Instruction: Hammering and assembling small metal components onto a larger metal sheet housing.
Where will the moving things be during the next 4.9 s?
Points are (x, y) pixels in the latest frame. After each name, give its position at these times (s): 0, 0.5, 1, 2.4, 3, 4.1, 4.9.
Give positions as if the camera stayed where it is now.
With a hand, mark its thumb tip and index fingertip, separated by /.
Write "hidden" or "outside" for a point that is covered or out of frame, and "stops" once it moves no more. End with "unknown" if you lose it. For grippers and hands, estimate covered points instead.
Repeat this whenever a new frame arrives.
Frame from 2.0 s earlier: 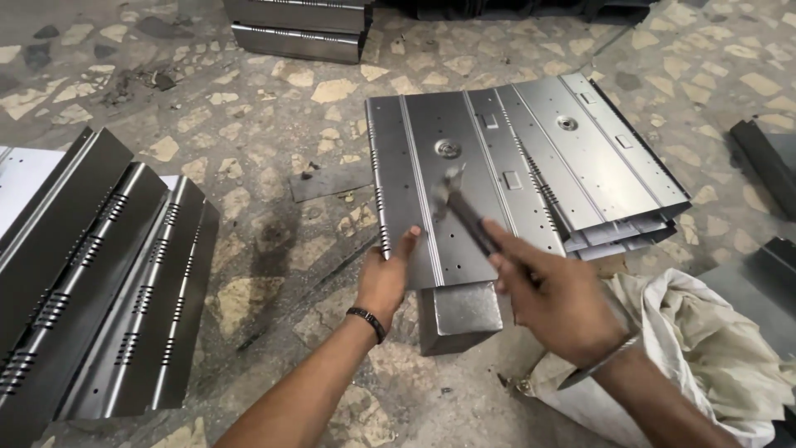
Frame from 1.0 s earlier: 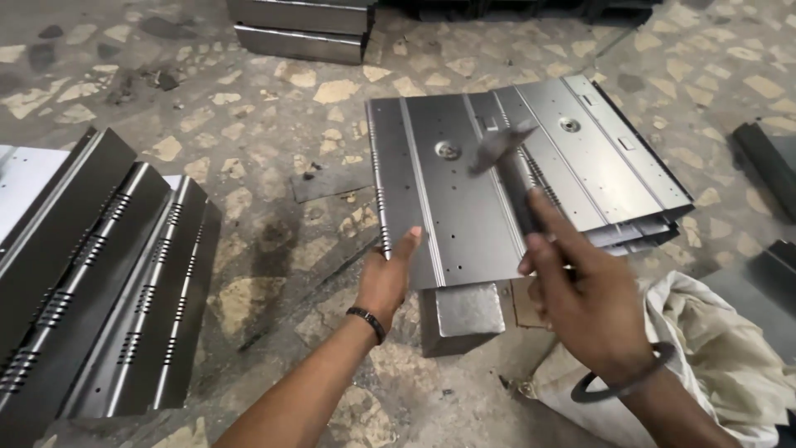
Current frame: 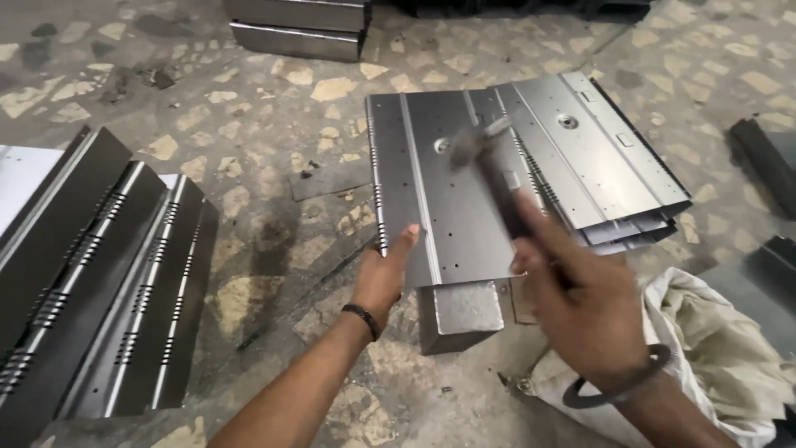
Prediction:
black-handled hammer: (502, 193) (526, 194) (513, 193) (493, 446) stops
left hand: (415, 229)/(411, 241) (414, 231)/(412, 238) (415, 229)/(406, 243) (426, 232)/(425, 262) (420, 235)/(420, 254) (397, 196)/(392, 232) (399, 199)/(389, 233)
right hand: (516, 257)/(518, 203) (530, 249)/(534, 197) (523, 250)/(523, 198) (677, 292)/(676, 293) (651, 352)/(650, 333) (651, 358)/(647, 347) (690, 339)/(696, 336)

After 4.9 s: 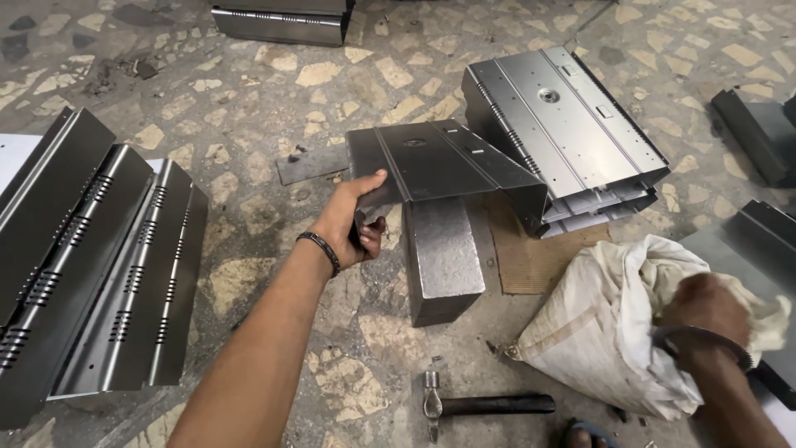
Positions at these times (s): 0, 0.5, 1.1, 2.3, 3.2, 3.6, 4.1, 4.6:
vented sheet metal housing: (438, 159) (439, 160) (437, 159) (441, 184) stops
small metal stud: hidden (464, 227) (434, 226) hidden hidden hidden hidden hidden
left hand: (381, 173)/(374, 208) (384, 172)/(374, 208) (382, 172)/(374, 206) (397, 230)/(391, 239) (396, 234)/(387, 233) (397, 234)/(385, 228) (400, 229)/(389, 252) (391, 224)/(384, 250)
right hand: (670, 303)/(676, 300) (479, 235)/(475, 227) (433, 233)/(440, 220) (513, 243)/(515, 263) (512, 249)/(511, 271) (512, 253)/(511, 276) (512, 262)/(505, 287) (505, 427)/(493, 394)

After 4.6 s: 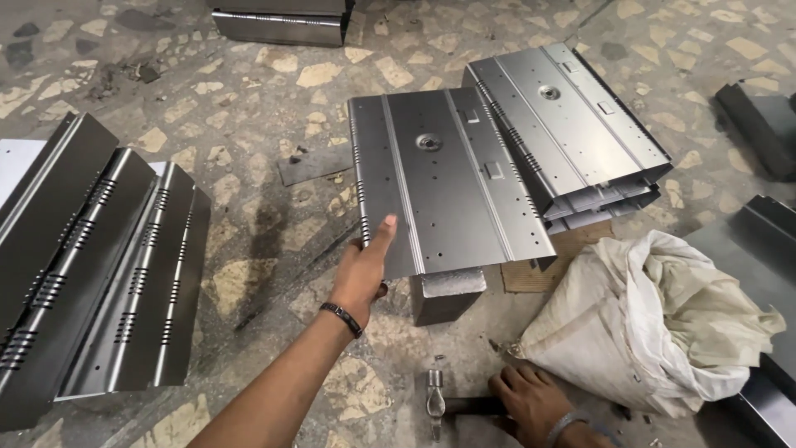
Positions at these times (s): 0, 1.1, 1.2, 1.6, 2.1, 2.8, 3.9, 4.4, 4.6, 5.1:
black-handled hammer: (481, 406) (471, 232) (478, 218) (484, 222) (479, 241) (485, 240) (488, 248) stops
right hand: (508, 418)/(497, 387) (478, 273)/(496, 297) (479, 262)/(496, 289) (488, 264)/(502, 295) (486, 283)/(500, 311) (490, 282)/(500, 306) (492, 291)/(501, 310) (493, 297)/(498, 314) stops

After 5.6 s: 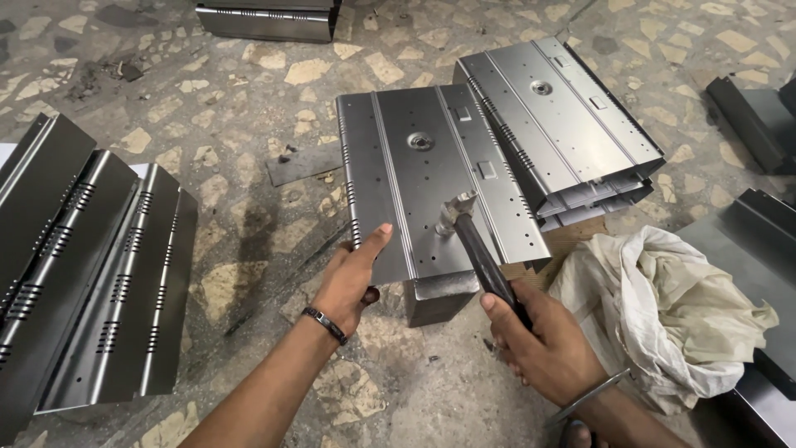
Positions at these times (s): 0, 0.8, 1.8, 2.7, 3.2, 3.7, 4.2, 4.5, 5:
black-handled hammer: (481, 256) (482, 257) (471, 240) (557, 130) (522, 185) (491, 254) (473, 380) (497, 376) (507, 383)
right hand: (485, 298)/(493, 321) (486, 303)/(492, 324) (480, 283)/(491, 307) (558, 228)/(535, 238) (544, 262)/(530, 286) (495, 303)/(508, 320) (483, 397)/(490, 373) (520, 373)/(517, 351) (664, 309)/(663, 303)

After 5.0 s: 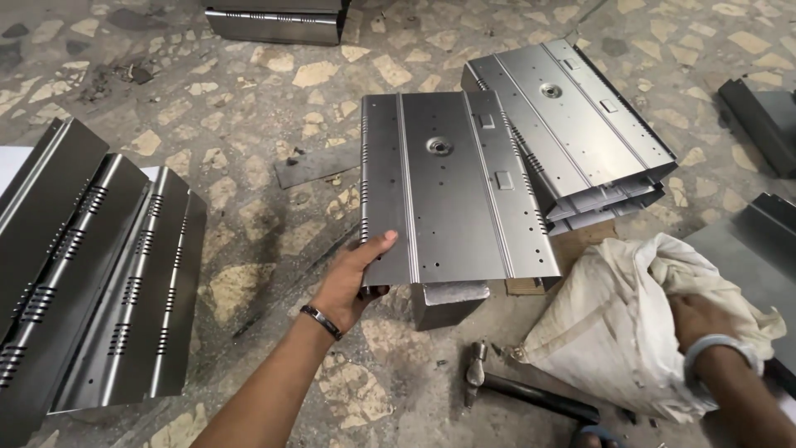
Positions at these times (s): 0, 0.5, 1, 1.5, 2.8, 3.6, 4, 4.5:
vented sheet metal housing: (448, 184) (447, 184) (438, 162) (420, 159) (417, 157) (415, 157) (417, 158) (394, 165)
small metal stud: hidden hidden hidden hidden (468, 224) (452, 210) (452, 210) hidden
left hand: (389, 236)/(391, 245) (380, 228)/(374, 244) (371, 167)/(373, 192) (350, 169)/(359, 193) (349, 172)/(358, 196) (349, 174)/(359, 198) (350, 174)/(358, 199) (319, 212)/(312, 228)
right hand: (668, 311)/(668, 306) (644, 321)/(647, 305) (621, 276)/(613, 264) (493, 251)/(483, 243) (486, 222)/(482, 206) (472, 236)/(474, 221) (500, 164)/(507, 162) (499, 226)/(492, 200)

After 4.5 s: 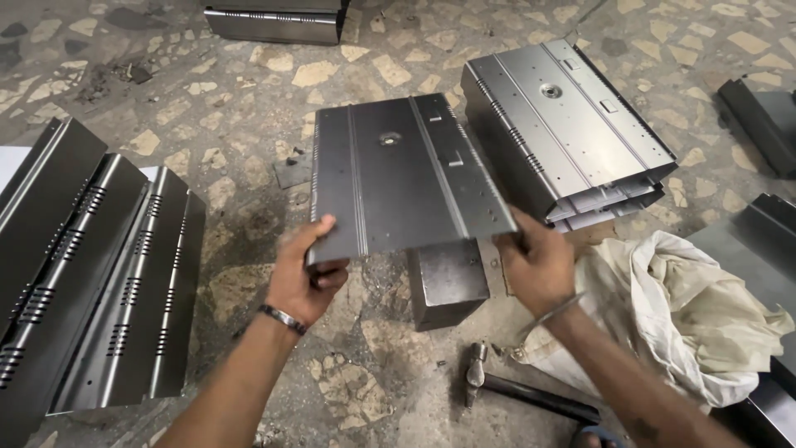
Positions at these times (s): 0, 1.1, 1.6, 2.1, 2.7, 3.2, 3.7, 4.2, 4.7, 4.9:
vented sheet metal housing: (400, 172) (384, 193) (387, 193) stops
left hand: (326, 220)/(319, 235) (305, 249)/(303, 256) (312, 250)/(303, 259) (311, 251)/(312, 252) (313, 256)/(319, 238) stops
right hand: (506, 234)/(499, 207) (497, 306)/(488, 242) (495, 251)/(478, 247) (497, 256)/(481, 237) stops

